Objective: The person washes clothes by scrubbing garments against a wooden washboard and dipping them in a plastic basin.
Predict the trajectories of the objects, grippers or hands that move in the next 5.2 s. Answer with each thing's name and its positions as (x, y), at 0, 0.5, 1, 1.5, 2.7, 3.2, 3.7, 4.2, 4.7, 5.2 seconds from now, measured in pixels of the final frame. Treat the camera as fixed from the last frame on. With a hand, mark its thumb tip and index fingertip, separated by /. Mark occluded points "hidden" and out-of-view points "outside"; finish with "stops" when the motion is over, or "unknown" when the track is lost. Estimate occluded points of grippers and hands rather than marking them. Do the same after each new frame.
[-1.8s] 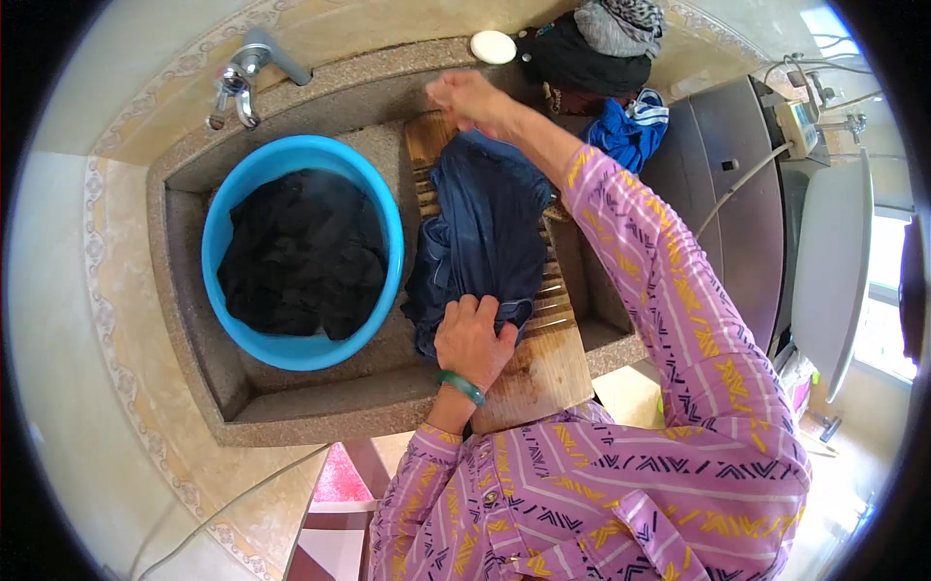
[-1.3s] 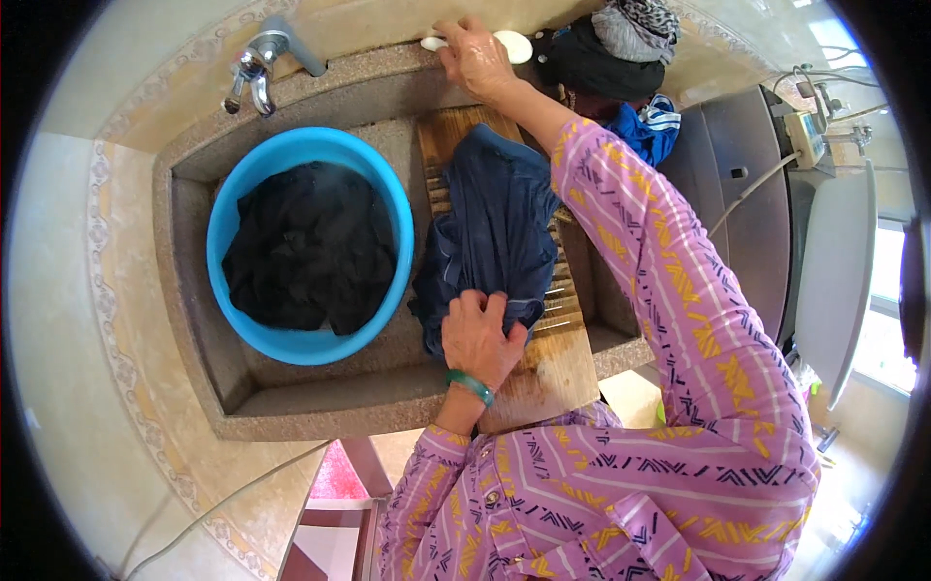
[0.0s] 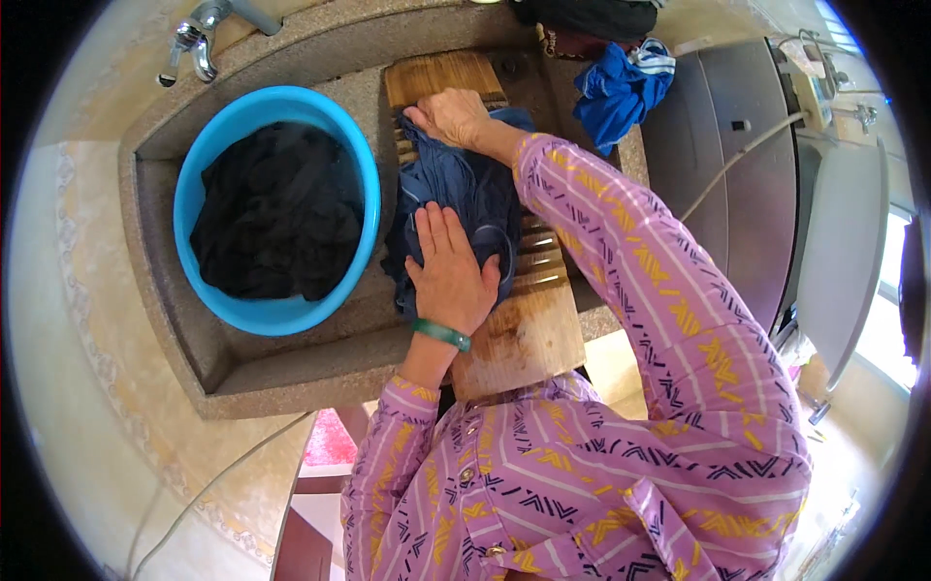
navy blue garment: (454, 186) (448, 184) (452, 184) (474, 150) (457, 164) (454, 166) (454, 169) (466, 176) (458, 173) (457, 183)
left hand: (485, 263)/(444, 215) (485, 263)/(441, 215) (430, 234)/(418, 215) (425, 173)/(413, 124) (432, 118)/(414, 120) (433, 105)/(422, 121) (442, 104)/(427, 120) (451, 107)/(443, 111) (444, 101)/(428, 118) (444, 114)/(433, 134)
right hand: (404, 118)/(428, 125) (404, 105)/(431, 112) (475, 128)/(484, 132) (485, 79)/(472, 106) (451, 111)/(465, 116) (448, 99)/(467, 110) (457, 110)/(467, 118) (467, 107)/(473, 113) (464, 103)/(469, 112) (461, 110)/(465, 120)

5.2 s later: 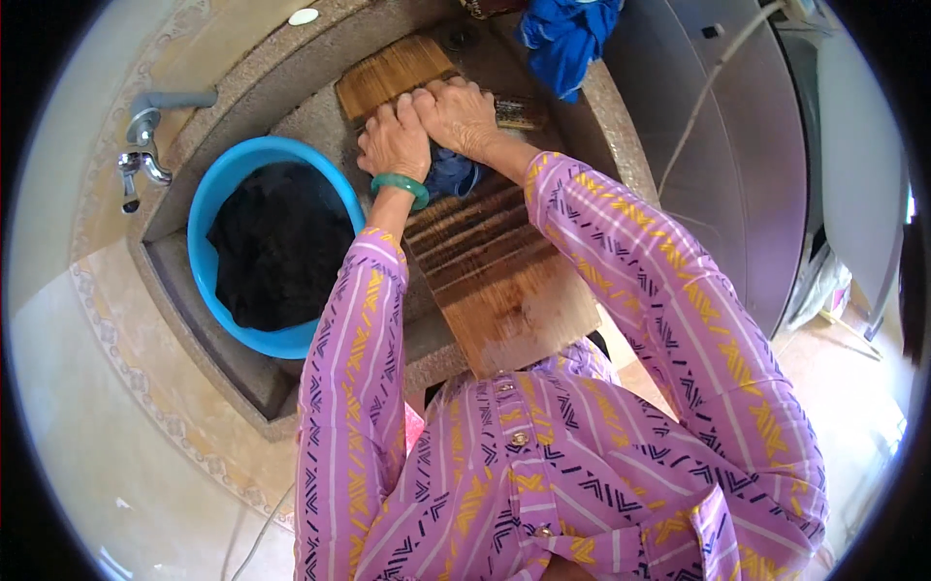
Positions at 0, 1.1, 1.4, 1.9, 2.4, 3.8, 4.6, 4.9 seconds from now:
navy blue garment: (448, 166) (464, 172) (453, 156) (454, 164) (451, 164) (434, 200) (289, 196) (306, 206)
left hand: (415, 102)/(413, 123) (425, 122)/(423, 130) (411, 97)/(412, 109) (417, 102)/(414, 110) (423, 98)/(417, 107) (362, 191)/(360, 188) (281, 195)/(270, 184) (287, 171)/(283, 180)
right hand: (429, 94)/(440, 101) (436, 115)/(448, 121) (421, 92)/(436, 97) (432, 99)/(441, 97) (430, 104)/(439, 105) (437, 118)/(435, 121) (290, 211)/(297, 185) (295, 185)/(310, 181)

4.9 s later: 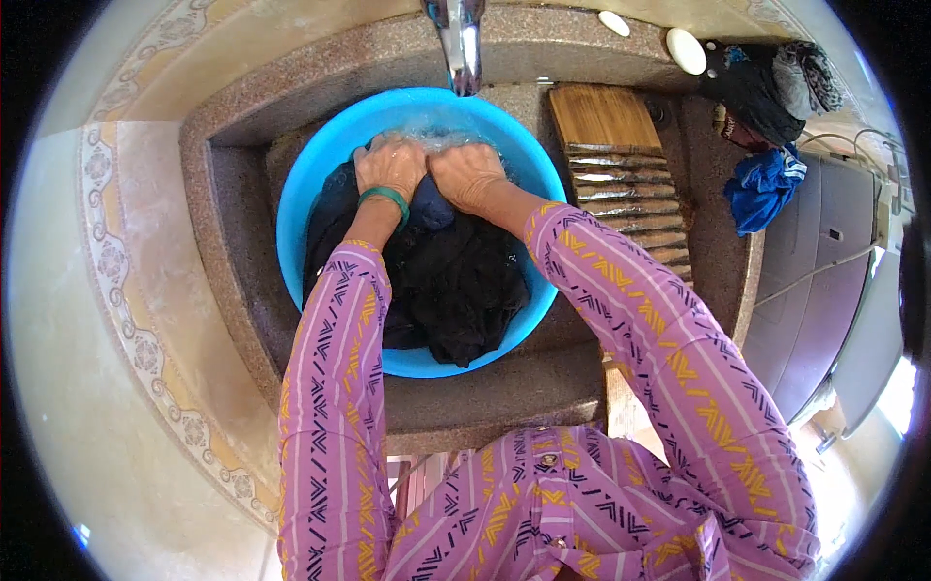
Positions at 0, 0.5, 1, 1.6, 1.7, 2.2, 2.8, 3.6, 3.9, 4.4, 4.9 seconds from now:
navy blue garment: (429, 196) (420, 180) (414, 194) (424, 183) (435, 224) (436, 215) (434, 220) (538, 218) (567, 241) (594, 245) (594, 208)
left hand: (420, 147)/(403, 153) (429, 219)/(410, 181) (403, 169)/(392, 173) (424, 203)/(407, 169) (412, 191)/(397, 168) (430, 204)/(396, 173) (414, 171)/(400, 163) (617, 172)/(591, 163) (642, 221)/(624, 220) (653, 256)/(638, 254) (563, 226)/(566, 179)
right hand: (432, 169)/(445, 171) (432, 214)/(434, 156) (431, 163)/(435, 165) (428, 195)/(431, 157) (426, 183)/(428, 158) (438, 168)/(442, 143) (428, 170)/(420, 151) (619, 175)/(627, 157) (647, 214)/(632, 208) (648, 249)/(643, 241) (624, 174)/(614, 157)

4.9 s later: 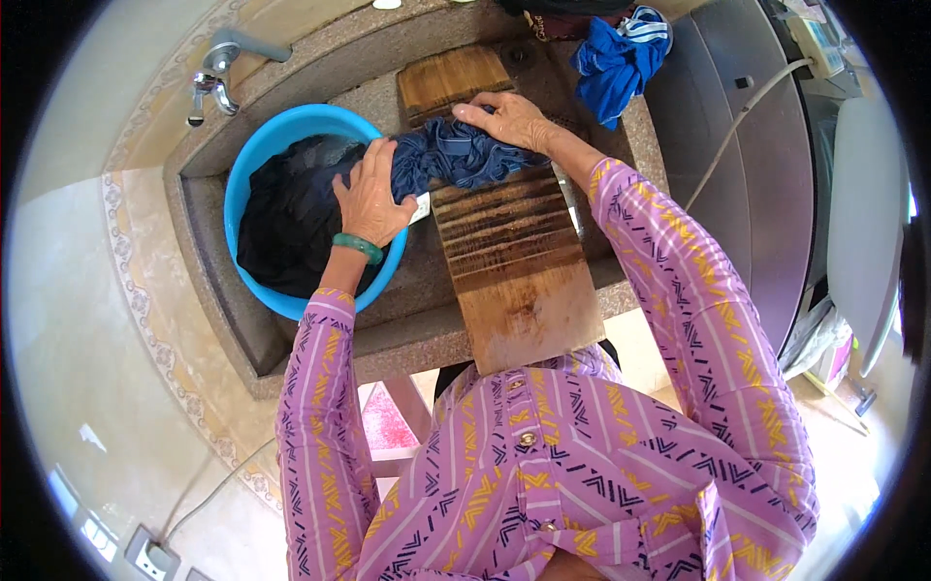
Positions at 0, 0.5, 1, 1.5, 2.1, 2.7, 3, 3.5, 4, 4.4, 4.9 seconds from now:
navy blue garment: (436, 157) (419, 153) (480, 148) (480, 153) (474, 171) (486, 203) (473, 167) (470, 180) (475, 181) (489, 203) (482, 223)
left hand: (403, 181)/(387, 140) (371, 102)/(355, 97) (452, 113)/(422, 94) (433, 104)/(423, 104) (425, 118)/(431, 124) (451, 160)/(449, 165) (436, 113)/(436, 128) (438, 117)/(438, 123) (436, 113)/(437, 126) (472, 196)/(468, 185) (466, 184)/(463, 193)
right hand: (450, 117)/(467, 108) (486, 124)/(491, 116) (486, 70)/(486, 92) (448, 93)/(463, 93) (442, 110)/(458, 114) (460, 155)/(474, 155) (453, 109)/(469, 110) (455, 124)/(464, 127) (448, 122)/(460, 119) (482, 200)/(492, 184) (474, 185)/(486, 187)

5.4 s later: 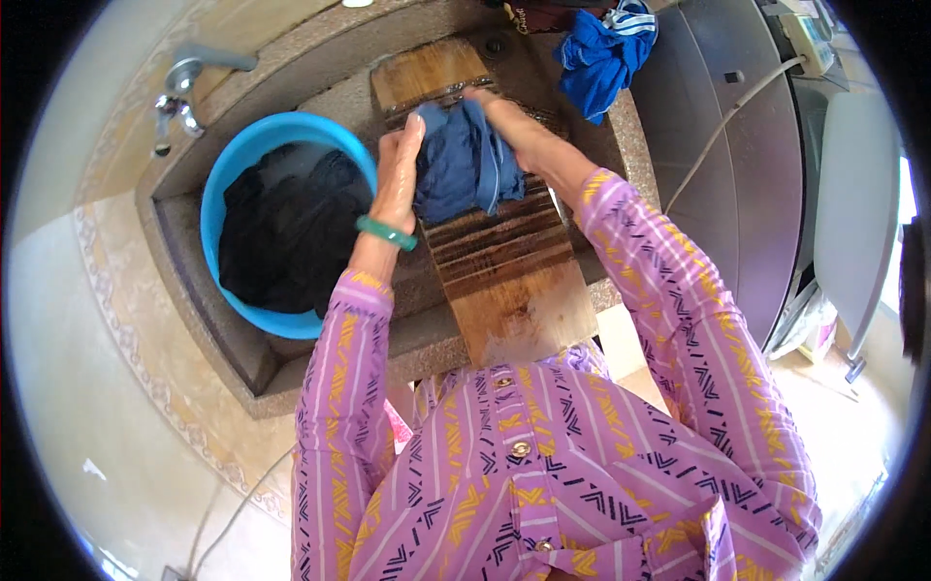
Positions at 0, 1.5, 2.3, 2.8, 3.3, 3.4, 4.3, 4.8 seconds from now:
navy blue garment: (463, 163) (182, 378) (195, 295) (202, 269) (309, 198) (311, 199) (333, 203) (327, 213)
left hand: (420, 120)/(423, 129) (103, 301)/(95, 233) unknown

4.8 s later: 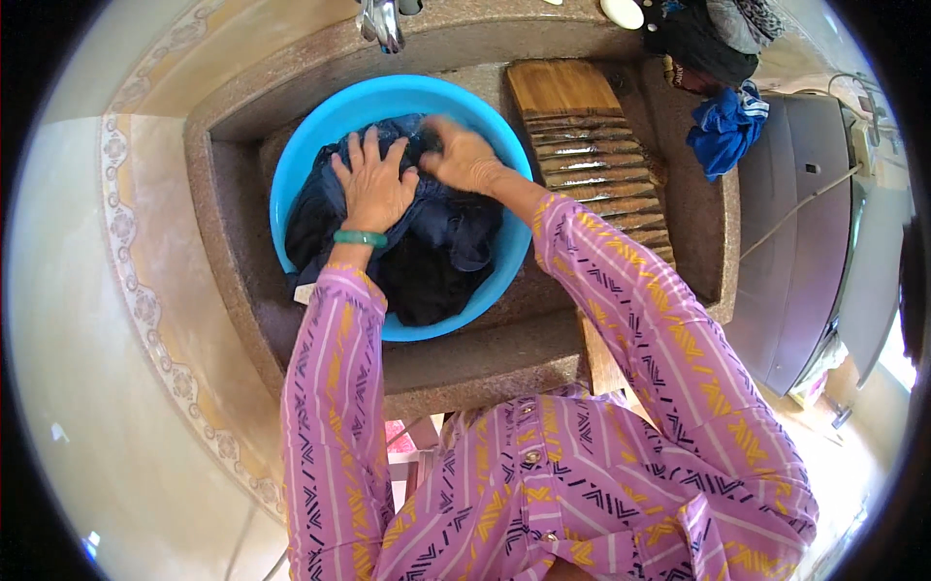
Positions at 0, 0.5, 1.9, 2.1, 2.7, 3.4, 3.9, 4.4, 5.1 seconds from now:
navy blue garment: (415, 200) (439, 186) (531, 184) (604, 187) (573, 237) (561, 217) (534, 210) stops
wooden scrub brush: hidden hidden (659, 150) (668, 149) (574, 155) (619, 186) (593, 168) (599, 160) (591, 176)
left hand: (414, 176)/(400, 142) (405, 186)/(403, 167) (533, 115)/(512, 110) (573, 171)/(571, 154) (561, 267)/(561, 237) (607, 309)/(592, 271) (599, 298)/(599, 267) (598, 295)/(603, 267) (598, 295)/(605, 275)
right hand: (426, 160)/(434, 128) (519, 79)/(530, 79) (650, 134)/(633, 137) (657, 131)/(638, 132) (558, 155)/(562, 114) (587, 222)/(593, 144) (558, 156)/(567, 127) (569, 142)/(579, 112) (575, 185)/(579, 137)

